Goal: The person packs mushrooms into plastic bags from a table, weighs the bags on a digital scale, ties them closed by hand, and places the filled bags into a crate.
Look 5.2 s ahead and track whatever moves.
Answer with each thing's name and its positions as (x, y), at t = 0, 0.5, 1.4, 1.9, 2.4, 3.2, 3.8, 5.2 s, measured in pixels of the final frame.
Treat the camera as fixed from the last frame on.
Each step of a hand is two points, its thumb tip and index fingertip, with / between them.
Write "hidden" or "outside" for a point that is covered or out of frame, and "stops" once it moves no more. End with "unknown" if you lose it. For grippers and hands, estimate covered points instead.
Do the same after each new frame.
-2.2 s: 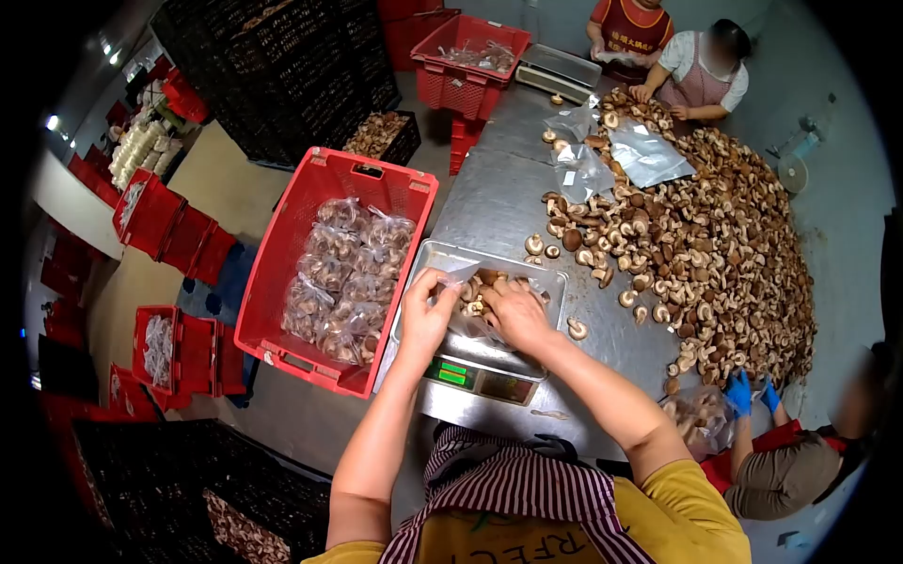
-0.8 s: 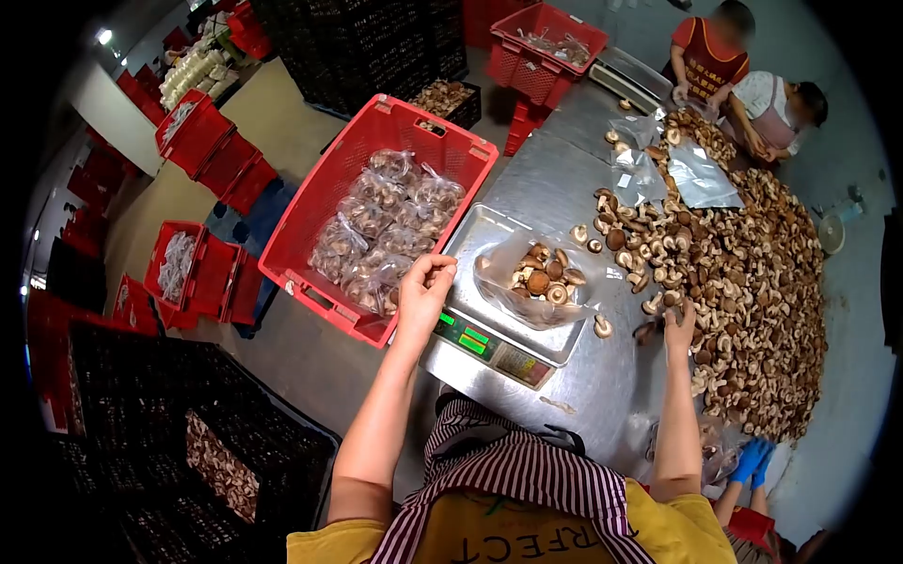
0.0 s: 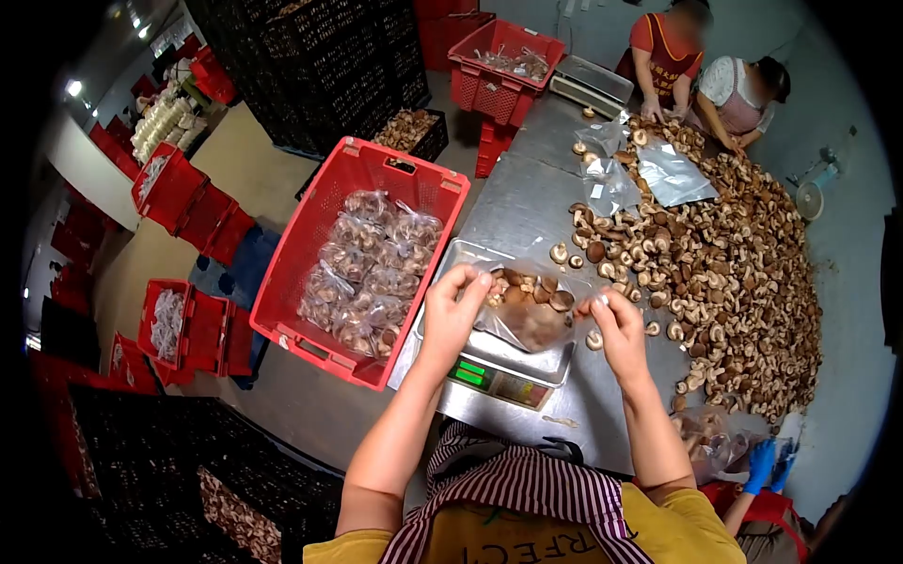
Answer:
clear plastic bag of mushrooms: (529, 306) (507, 303) (500, 326) (506, 326) (488, 322) (353, 306) (376, 324) (392, 292)
clear plastic bag of mushrooms: (710, 443) (710, 443) (710, 443) (710, 443) (710, 443) (710, 443) (692, 378) (575, 263)
left hand: (485, 276)/(488, 286) (522, 321)/(531, 320) (490, 275)/(493, 283) (489, 269)/(498, 264) (487, 323)/(498, 297) (346, 276)/(345, 276) (375, 312)/(377, 283) (380, 308)/(372, 282)
right hand: (593, 302)/(584, 310) (552, 322)/(540, 308) (529, 332)/(527, 335) (539, 318)/(542, 322) (473, 324)/(475, 324) (510, 343)/(512, 330) (684, 403)/(696, 395) (614, 294)/(615, 298)

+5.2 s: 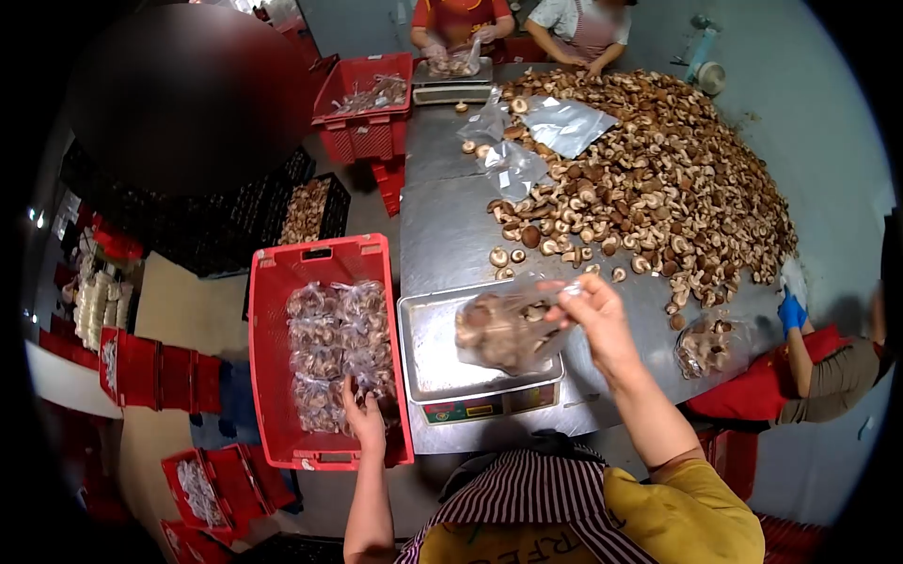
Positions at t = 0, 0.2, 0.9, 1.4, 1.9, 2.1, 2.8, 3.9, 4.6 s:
clear plastic bag of mushrooms: (371, 378) (373, 393) (363, 411) stops
clear plastic bag of mushrooms: (508, 329) (464, 345) (451, 356) (444, 353) (463, 347) (459, 348) (446, 351) (458, 357) (458, 350)
left hand: (368, 396)/(349, 378) (367, 397)/(348, 376) (473, 361)/(459, 328) (414, 362)/(419, 358) (418, 349)/(422, 338) (418, 348)/(424, 336) (413, 343)/(416, 327) (411, 367)/(411, 370) (417, 343)/(422, 340)
right hand: (564, 292)/(567, 295) (505, 325)/(503, 317) (514, 334)/(507, 316) (463, 343)/(459, 325) (446, 345)/(449, 324) (443, 337)/(446, 325) (521, 301)/(519, 292) (514, 351)/(512, 340) (462, 324)/(468, 312)

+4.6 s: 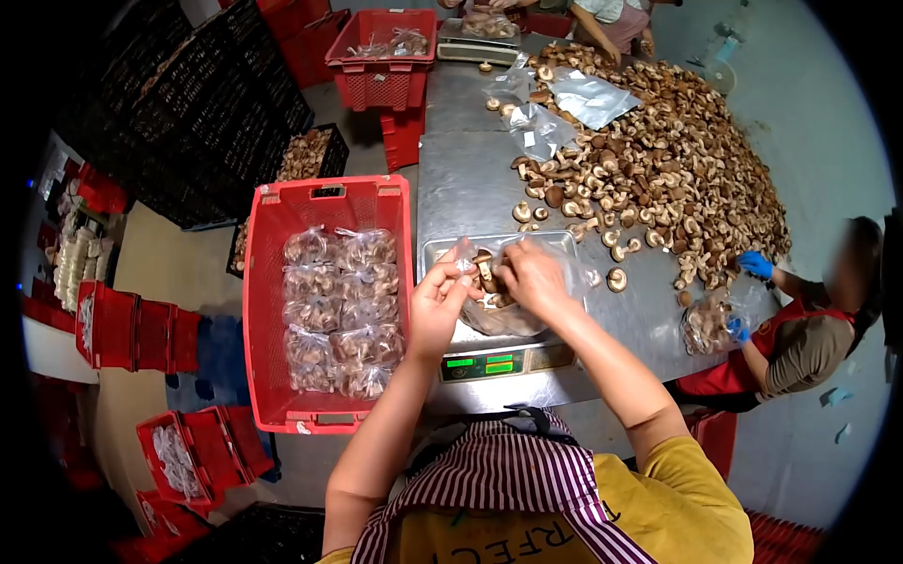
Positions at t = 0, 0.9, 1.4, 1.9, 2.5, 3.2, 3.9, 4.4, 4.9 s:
clear plastic bag of mushrooms: (508, 292) (515, 289) (525, 300) (486, 328) (490, 311) (497, 310) (337, 298) (361, 329) (360, 332)
left hand: (468, 280)/(473, 277) (485, 307)/(473, 288) (504, 283)/(502, 278) (542, 315)/(539, 312) (463, 266)/(469, 275) (480, 273)/(478, 247) (299, 273)/(305, 270) (361, 315)/(362, 310) (343, 331)/(336, 310)
right hand: (504, 268)/(510, 256) (597, 251)/(623, 221) (581, 267)/(578, 271) (544, 287)/(531, 281) (537, 323)/(537, 325) (530, 340)/(532, 333) (561, 299)/(552, 291) (682, 305)/(684, 295) (737, 325)/(743, 327)

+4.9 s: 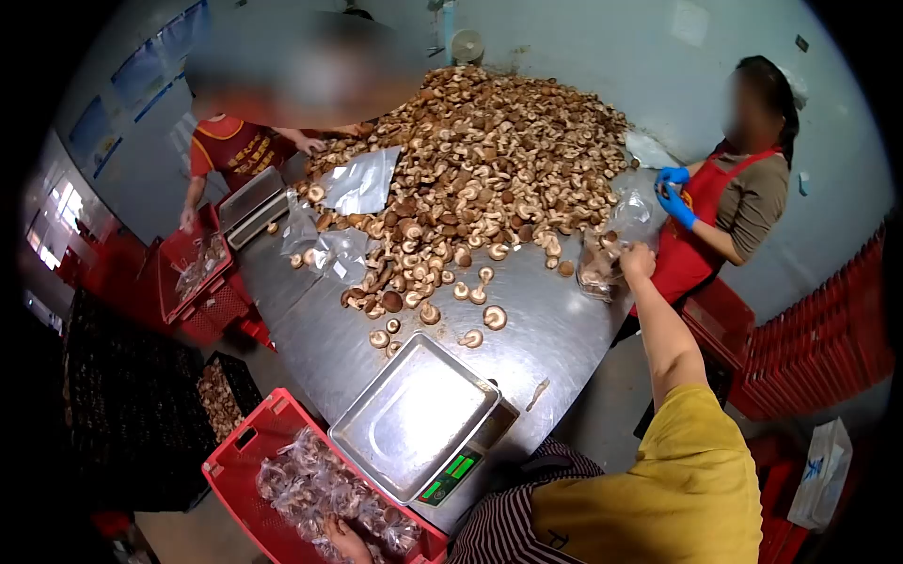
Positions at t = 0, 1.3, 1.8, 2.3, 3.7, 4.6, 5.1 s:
clear plastic bag of mushrooms: (604, 266) (394, 438) (365, 476) (385, 452) (379, 475) (381, 464) (382, 454)
left hand: (342, 524)/(324, 515) (355, 504)/(343, 493) (393, 493)/(370, 491) (336, 443)/(341, 433) (357, 477)/(346, 472) (361, 483)/(360, 484) (356, 480)/(356, 480)
right hand: (626, 248)/(633, 242) (430, 382)/(412, 374) (397, 471)/(385, 467) (398, 412)/(385, 400) (376, 336)/(350, 312) (403, 443)/(386, 442) (392, 465)/(376, 444)

